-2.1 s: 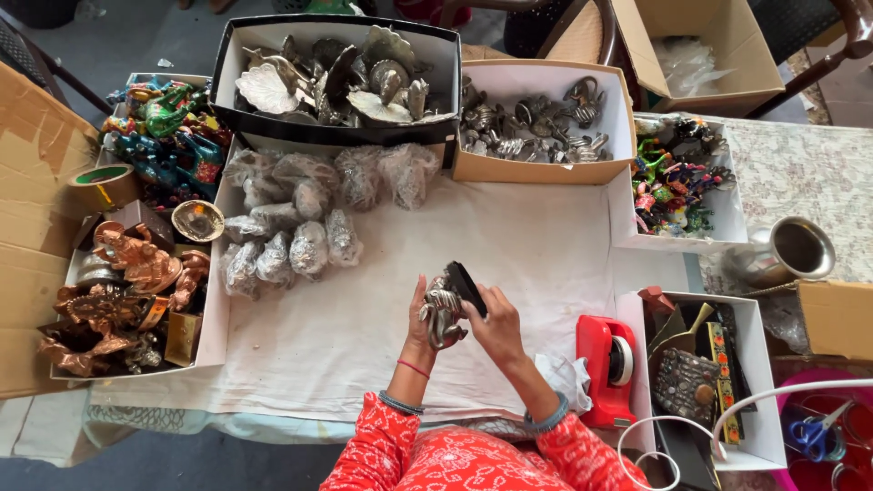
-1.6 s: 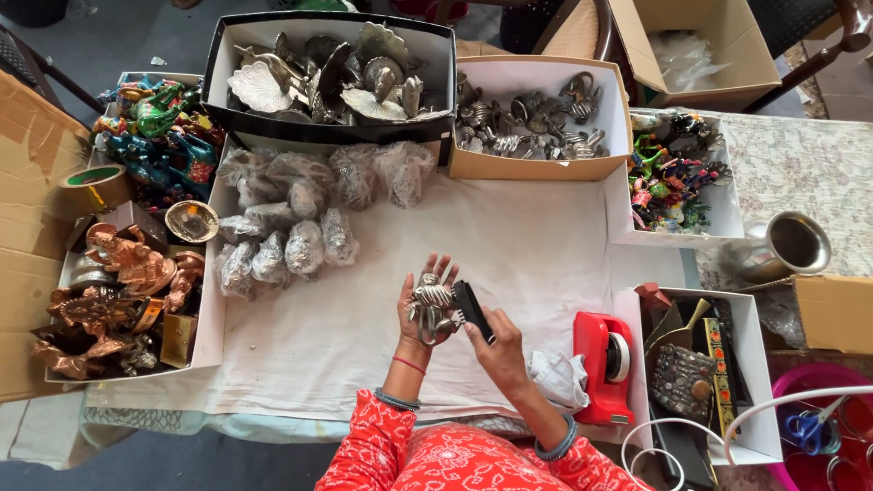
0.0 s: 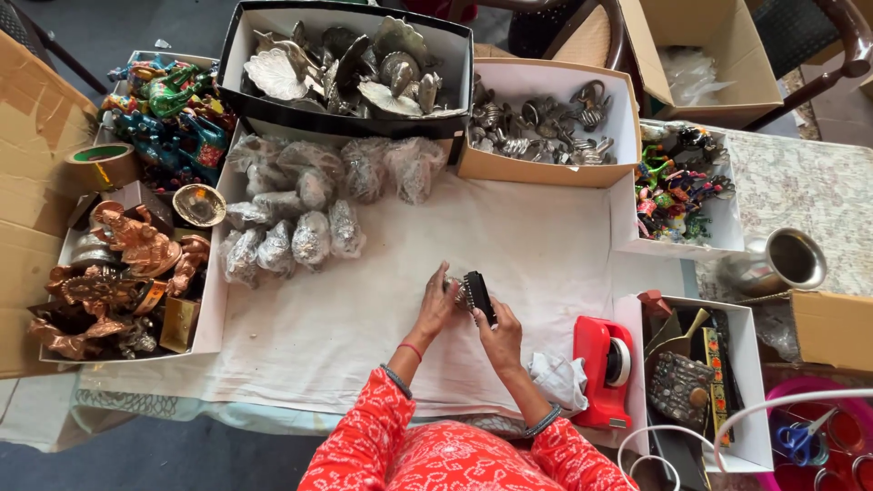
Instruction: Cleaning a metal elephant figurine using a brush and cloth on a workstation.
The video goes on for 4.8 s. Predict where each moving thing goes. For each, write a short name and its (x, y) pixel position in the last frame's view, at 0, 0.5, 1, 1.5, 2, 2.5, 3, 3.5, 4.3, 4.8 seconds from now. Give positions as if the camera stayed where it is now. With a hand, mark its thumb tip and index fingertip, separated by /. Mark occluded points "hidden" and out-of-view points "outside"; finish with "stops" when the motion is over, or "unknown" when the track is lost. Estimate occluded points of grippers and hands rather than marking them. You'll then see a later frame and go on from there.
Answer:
silver metal elephant figurine: (460, 292) (447, 289) (471, 286) (481, 288) (495, 284) (493, 299) (506, 305) (491, 304) stops
black hand brush: (480, 297) (463, 277) (488, 276) (488, 296) (508, 295) (507, 307) (498, 309) (503, 289) (510, 302) (523, 310)
left hand: (457, 282)/(443, 261) (464, 295)/(445, 274) (481, 297)/(466, 272) (477, 294)/(474, 275) (493, 293)/(487, 278) (480, 304)/(489, 296) (482, 302)/(496, 265) (482, 307)/(491, 267) (493, 316)/(491, 275) (492, 314)/(490, 299)
right hand: (475, 310)/(486, 296) (459, 289)/(470, 284) (484, 288)/(496, 281) (495, 310)/(494, 286) (511, 309)/(511, 284) (505, 320)/(516, 302) (492, 324)/(503, 304) (501, 297)/(511, 281) (510, 308)/(520, 307) (518, 317)/(517, 315)

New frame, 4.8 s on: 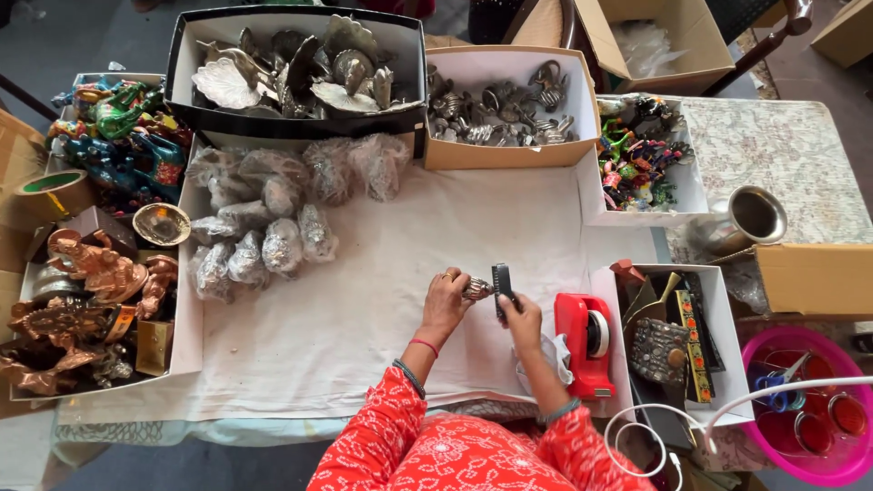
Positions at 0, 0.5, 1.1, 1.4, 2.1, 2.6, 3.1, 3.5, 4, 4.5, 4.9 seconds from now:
silver metal elephant figurine: (476, 289) (477, 291) (431, 278) (426, 287) (428, 283) (431, 284) (428, 285) (424, 282) (437, 278) (441, 275) (422, 290)
black hand brush: (503, 291) (491, 306) (478, 301) (448, 281) (436, 296) (439, 291) (461, 309) (445, 298) (475, 329) (494, 298) (450, 306)
left hand: (472, 299)/(468, 283) (472, 300)/(468, 283) (435, 278)/(420, 273) (426, 288)/(416, 285) (413, 291)/(414, 275) (417, 282)/(414, 277) (414, 279)/(414, 283) (414, 280)/(414, 286) (448, 279)/(416, 250) (444, 284)/(430, 256) (421, 306)/(412, 283)
right hand: (498, 299)/(498, 296) (494, 306)/(489, 314) (474, 308)/(475, 302) (444, 290)/(453, 282) (452, 310)/(453, 289) (457, 295)/(447, 281) (460, 319)/(472, 304) (445, 311)/(453, 306) (473, 341)/(482, 330) (485, 309)/(495, 301) (448, 320)/(457, 306)

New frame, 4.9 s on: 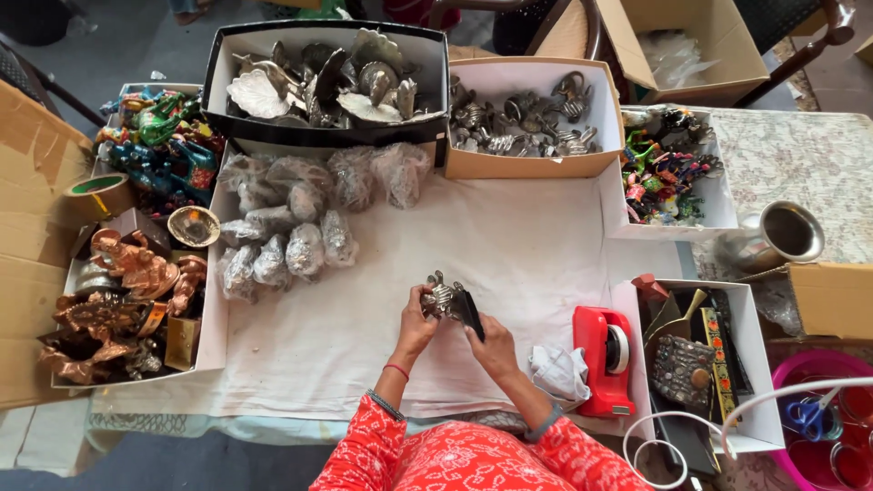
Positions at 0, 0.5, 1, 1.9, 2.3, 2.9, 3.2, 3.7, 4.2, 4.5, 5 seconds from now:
silver metal elephant figurine: (441, 297) (443, 303) (442, 301) (448, 289) (464, 280) (461, 289) stops
black hand brush: (468, 314) (458, 328) (468, 325) (474, 282) (486, 278) (473, 280) (491, 299) (478, 265) (475, 268) (493, 303) (457, 277)
left hand: (439, 313)/(431, 290) (449, 324)/(427, 288) (450, 321)/(433, 291) (454, 305)/(439, 279) (469, 293)/(460, 265) (465, 299)/(459, 278) stops
right hand: (466, 328)/(475, 315) (459, 344)/(467, 323) (466, 337)/(475, 327) (466, 296)/(473, 287) (482, 284)/(487, 288) (478, 292)/(482, 270) (488, 312)/(494, 295) (485, 266)/(481, 264) (477, 276)/(480, 264) (496, 313)/(500, 295) (462, 287)/(463, 263)

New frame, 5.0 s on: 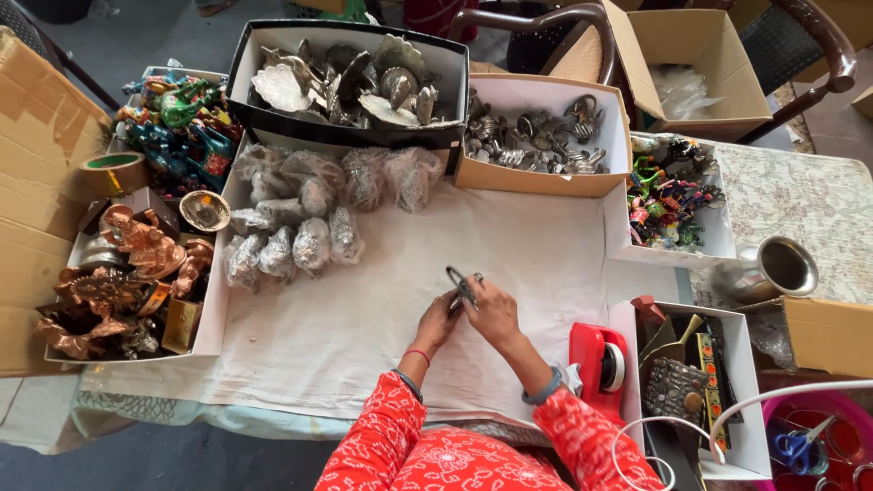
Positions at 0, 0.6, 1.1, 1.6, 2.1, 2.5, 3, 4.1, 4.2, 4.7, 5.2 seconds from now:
black hand brush: (461, 285) (477, 263) (474, 273) (492, 262) (484, 283) (487, 278) (486, 274) (489, 295) (490, 309) (474, 316) (481, 336)
right hand: (465, 296)/(468, 273) (476, 275)/(485, 271) (472, 279)/(480, 272) (486, 271)/(496, 265) (485, 284)/(479, 286) (490, 283)/(487, 277) (492, 269)/(485, 267) (487, 299)/(495, 287) (488, 314)/(498, 300) (478, 330)/(482, 304) (484, 351)/(494, 324)

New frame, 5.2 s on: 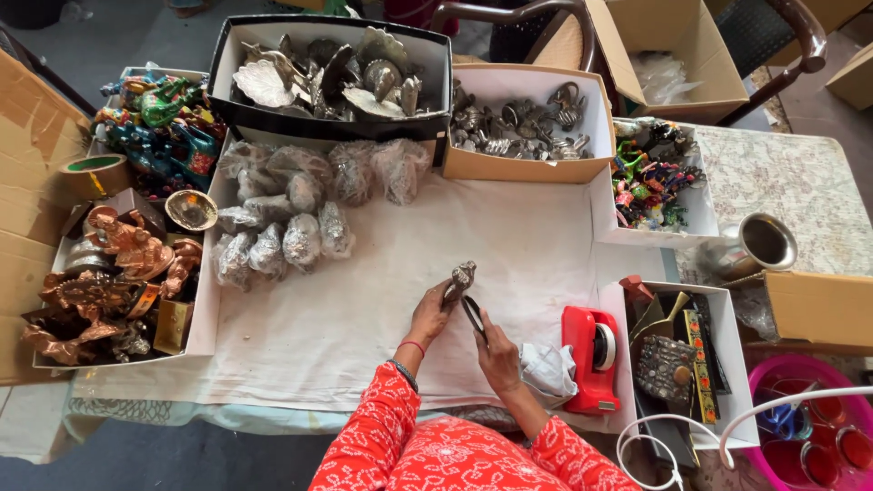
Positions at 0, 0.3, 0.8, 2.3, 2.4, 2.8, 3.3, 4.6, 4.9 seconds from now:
silver metal elephant figurine: (460, 281) (456, 276) (463, 276) (452, 274) (450, 272) (442, 266) (444, 268) (439, 286) (433, 284)
black hand brush: (473, 318) (461, 291) (468, 298) (483, 295) (476, 287) (465, 278) (476, 269) (486, 271) (468, 274)
left hand: (456, 299)/(452, 278) (455, 296)/(453, 279) (456, 295)/(453, 275) (434, 277)/(436, 272) (434, 275)/(437, 267) (447, 277)/(437, 261) (448, 281)/(437, 263) (440, 300)/(430, 278) (435, 296)/(427, 275)
right hand: (476, 333)/(485, 305) (466, 308)/(466, 277) (472, 321)/(480, 291) (480, 309)/(497, 286) (474, 302)/(489, 278) (464, 291)/(477, 266) (476, 281)/(488, 258) (488, 283)/(493, 261) (468, 288)/(474, 271)

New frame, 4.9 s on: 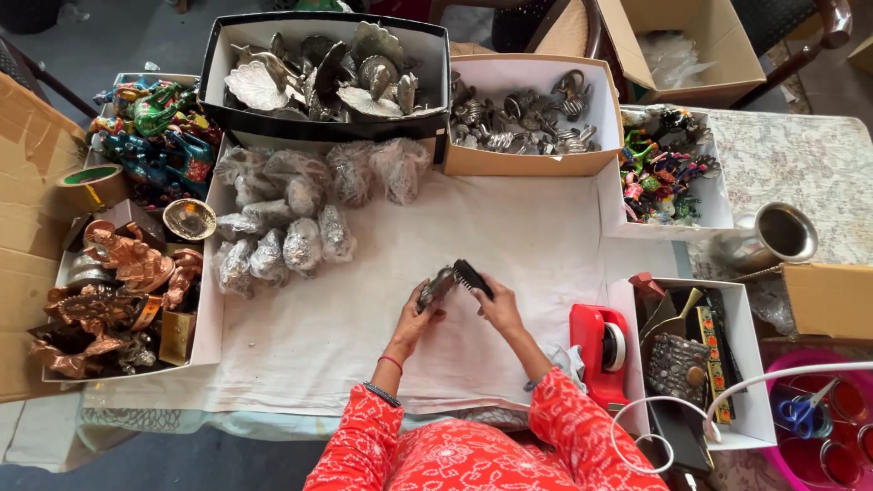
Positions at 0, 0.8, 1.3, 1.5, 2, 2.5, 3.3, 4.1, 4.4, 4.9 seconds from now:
silver metal elephant figurine: (436, 288) (434, 288) (433, 288) (432, 288) (437, 264) (468, 271) (465, 268) (465, 268) (457, 267) (452, 271)
black hand brush: (472, 278) (460, 269) (472, 285) (466, 282) (519, 330) (520, 342) (563, 320) stops
crumpled white cloth: (563, 367) (563, 367) (563, 367) (563, 367) (563, 367) (563, 367) (563, 367) (548, 353) (517, 328) (539, 306)
left hand: (438, 301)/(430, 279) (435, 297)/(429, 278) (434, 297)/(429, 281) (433, 298)/(428, 281) (437, 265)/(427, 269) (463, 258)/(463, 267) (426, 348)/(430, 343) (433, 305)/(437, 305) (474, 272)/(468, 281) (449, 283)/(453, 283)
right hand: (472, 292)/(479, 274) (464, 275)/(460, 270) (471, 294)/(482, 277) (467, 293)/(474, 276) (513, 340)/(527, 331) (514, 349)/(525, 343) (549, 334)/(567, 335) (551, 372)/(557, 358) (517, 338)/(530, 326) (540, 312)/(551, 302)

